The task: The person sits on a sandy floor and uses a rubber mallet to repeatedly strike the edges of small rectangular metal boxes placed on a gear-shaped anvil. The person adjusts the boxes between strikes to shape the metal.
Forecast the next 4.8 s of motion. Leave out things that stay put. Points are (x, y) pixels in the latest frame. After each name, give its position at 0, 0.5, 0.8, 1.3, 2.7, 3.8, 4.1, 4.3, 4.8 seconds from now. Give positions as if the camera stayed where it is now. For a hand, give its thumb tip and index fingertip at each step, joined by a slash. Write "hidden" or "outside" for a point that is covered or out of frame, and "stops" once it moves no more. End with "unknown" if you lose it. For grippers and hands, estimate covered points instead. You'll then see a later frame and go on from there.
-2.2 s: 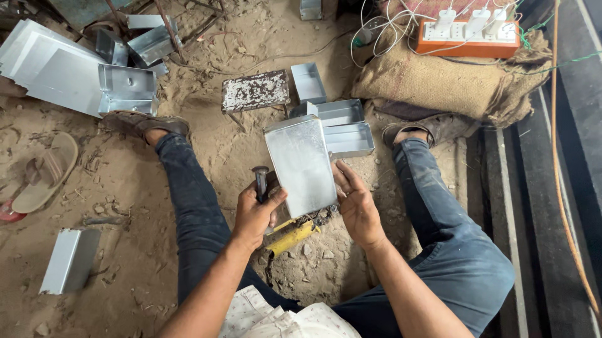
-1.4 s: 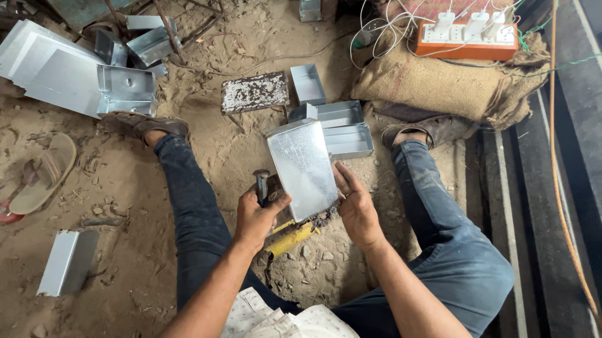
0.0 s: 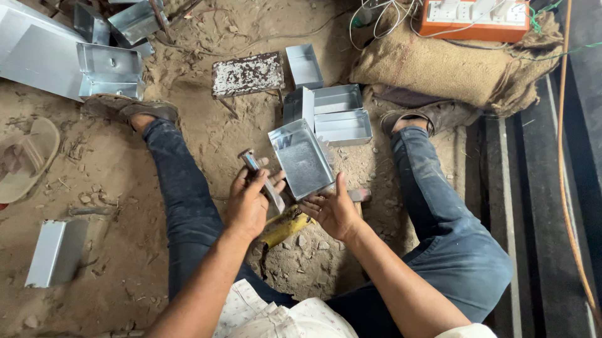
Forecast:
steel chisel: (262, 179) (279, 136) (294, 128) (299, 131) (303, 131) (304, 134) (304, 134) (304, 131) (309, 137)
wooden-handled mallet: (359, 202) (359, 202) (359, 202) (359, 216) (385, 163) (337, 126) (323, 142) (324, 136) (386, 76)
left hand: (262, 173)/(263, 163) (289, 143)/(286, 132) (302, 132)/(298, 124) (305, 135)/(300, 125) (308, 137)/(302, 121) (311, 140)/(307, 130) (311, 139)/(309, 127) (312, 139)/(309, 127) (316, 143)/(311, 135)
right hand: (345, 173)/(313, 187) (330, 172)/(310, 179) (335, 180)/(330, 188) (358, 222)/(375, 222) (370, 186)/(371, 200) (337, 161)/(347, 176) (329, 165)/(350, 187) (329, 162)/(347, 183) (349, 131)/(372, 135)

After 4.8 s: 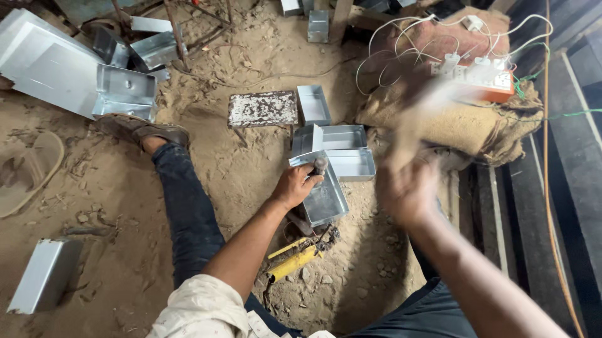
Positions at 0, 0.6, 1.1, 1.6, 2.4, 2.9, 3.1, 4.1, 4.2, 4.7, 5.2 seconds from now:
steel chisel: (318, 171) (311, 159) (313, 166) (313, 163) (313, 168) (311, 167) (315, 171) (293, 163) (268, 174) (257, 229) (257, 229)
wooden-handled mallet: (411, 127) (409, 115) (508, 75) (366, 164) (344, 169) (428, 72) (346, 171) (383, 210) (384, 219) (385, 214) (388, 213)
left hand: (325, 177)/(319, 169) (315, 166)/(310, 163) (317, 171)/(314, 162) (320, 167)/(316, 162) (318, 176)/(313, 171) (317, 173)/(313, 166) (318, 175)/(317, 168) (287, 159)/(287, 151) (259, 166)/(257, 158) (258, 188)/(249, 180) (301, 152)/(304, 152)
right hand: (374, 171)/(390, 175) (404, 157)/(395, 169) (515, 105)/(464, 131) (373, 189)/(382, 213) (349, 196)/(351, 188) (436, 105)/(417, 139) (350, 183)/(362, 194) (369, 226)/(371, 227) (369, 228)/(373, 230) (370, 222)/(372, 230) (372, 220)/(375, 229)

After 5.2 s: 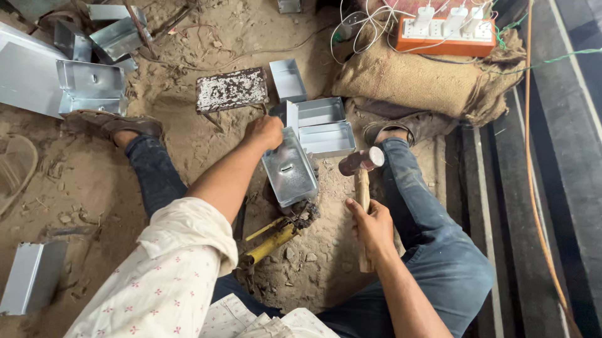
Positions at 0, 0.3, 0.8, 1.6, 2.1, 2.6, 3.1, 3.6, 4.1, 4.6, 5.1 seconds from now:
rectangular sheet-metal box: (288, 167) (292, 156) (299, 171) (299, 168) (297, 171) (290, 167) (285, 170) (284, 172) (287, 178) (286, 182) (293, 191)
wooden-handled mallet: (363, 192) (363, 189) (341, 178) (317, 169) (340, 161) (333, 140) (301, 149) (290, 155) (365, 201) (350, 211) hidden
left hand: (276, 135)/(279, 134) (257, 145)/(254, 150) (264, 177)/(259, 159) (266, 178)/(256, 160) (263, 180)/(255, 160) (255, 181)/(245, 164) (252, 180)/(246, 164) (253, 180)/(248, 165) (252, 176)/(250, 174) (249, 181)/(247, 185) (256, 189)/(254, 185)
right hand: (348, 200)/(353, 209) (351, 199)/(354, 208) (334, 196)/(334, 202) (314, 180)/(331, 191) (336, 178)/(353, 194) (325, 165)/(345, 180) (298, 175)/(315, 188) (291, 179)/(310, 189) (358, 211)/(370, 219) (354, 211)/(365, 209) (339, 192)/(328, 186)

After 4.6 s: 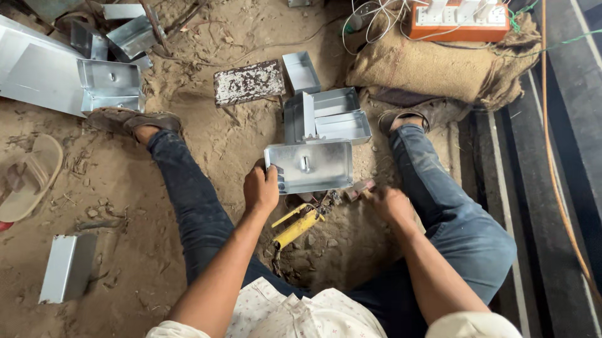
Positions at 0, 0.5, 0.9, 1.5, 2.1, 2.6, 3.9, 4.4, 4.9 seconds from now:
rectangular sheet-metal box: (309, 167) (316, 175) (316, 169) (316, 171) (315, 172) (314, 171) (310, 178) (306, 185) (248, 133)
left hand: (273, 166)/(270, 170) (280, 173)/(277, 170) (279, 165)/(281, 176) (264, 164)/(281, 170) (269, 168)/(281, 171) (267, 167)/(281, 168) (275, 183)/(281, 188) (275, 198)/(280, 203) (205, 150)/(227, 150)
right hand: (372, 196)/(383, 194) (362, 174)/(350, 169) (367, 166)/(349, 167) (367, 166)/(352, 163) (368, 166)/(350, 160) (367, 165)/(348, 159) (346, 174)/(341, 177) (346, 170)/(336, 176) (357, 165)/(343, 170)

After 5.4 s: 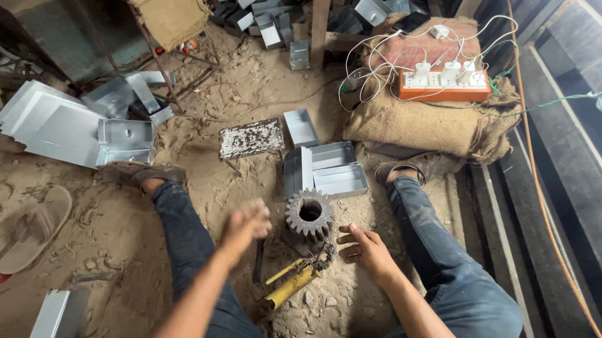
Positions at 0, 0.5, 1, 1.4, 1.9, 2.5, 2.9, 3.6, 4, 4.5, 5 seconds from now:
rectangular sheet-metal box: (111, 98) (75, 107) stops
left hand: (262, 213)/(261, 203) (260, 261)/(264, 257) (250, 267)/(255, 263) (257, 271)/(261, 268) (263, 272)/(263, 267) (265, 272)/(265, 268) (264, 270)/(266, 268) (264, 270)/(266, 268) (265, 269)/(267, 267) (262, 272)/(265, 270) (259, 276)/(266, 275)
right hand: (354, 227)/(340, 231) outside outside (349, 316)/(338, 272) (318, 257)/(320, 226) (315, 261)/(316, 229) stops

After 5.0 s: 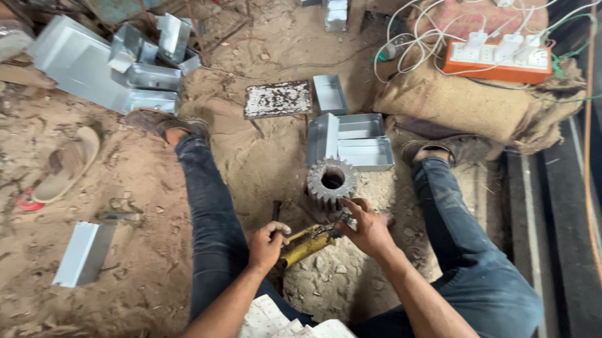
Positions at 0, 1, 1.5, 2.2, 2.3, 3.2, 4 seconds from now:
left hand: (280, 230)/(287, 231) (327, 322)/(331, 314) (330, 325)/(325, 317) (329, 319)/(328, 309) (328, 318)/(327, 309) (324, 315)/(325, 298) (332, 316)/(328, 311)

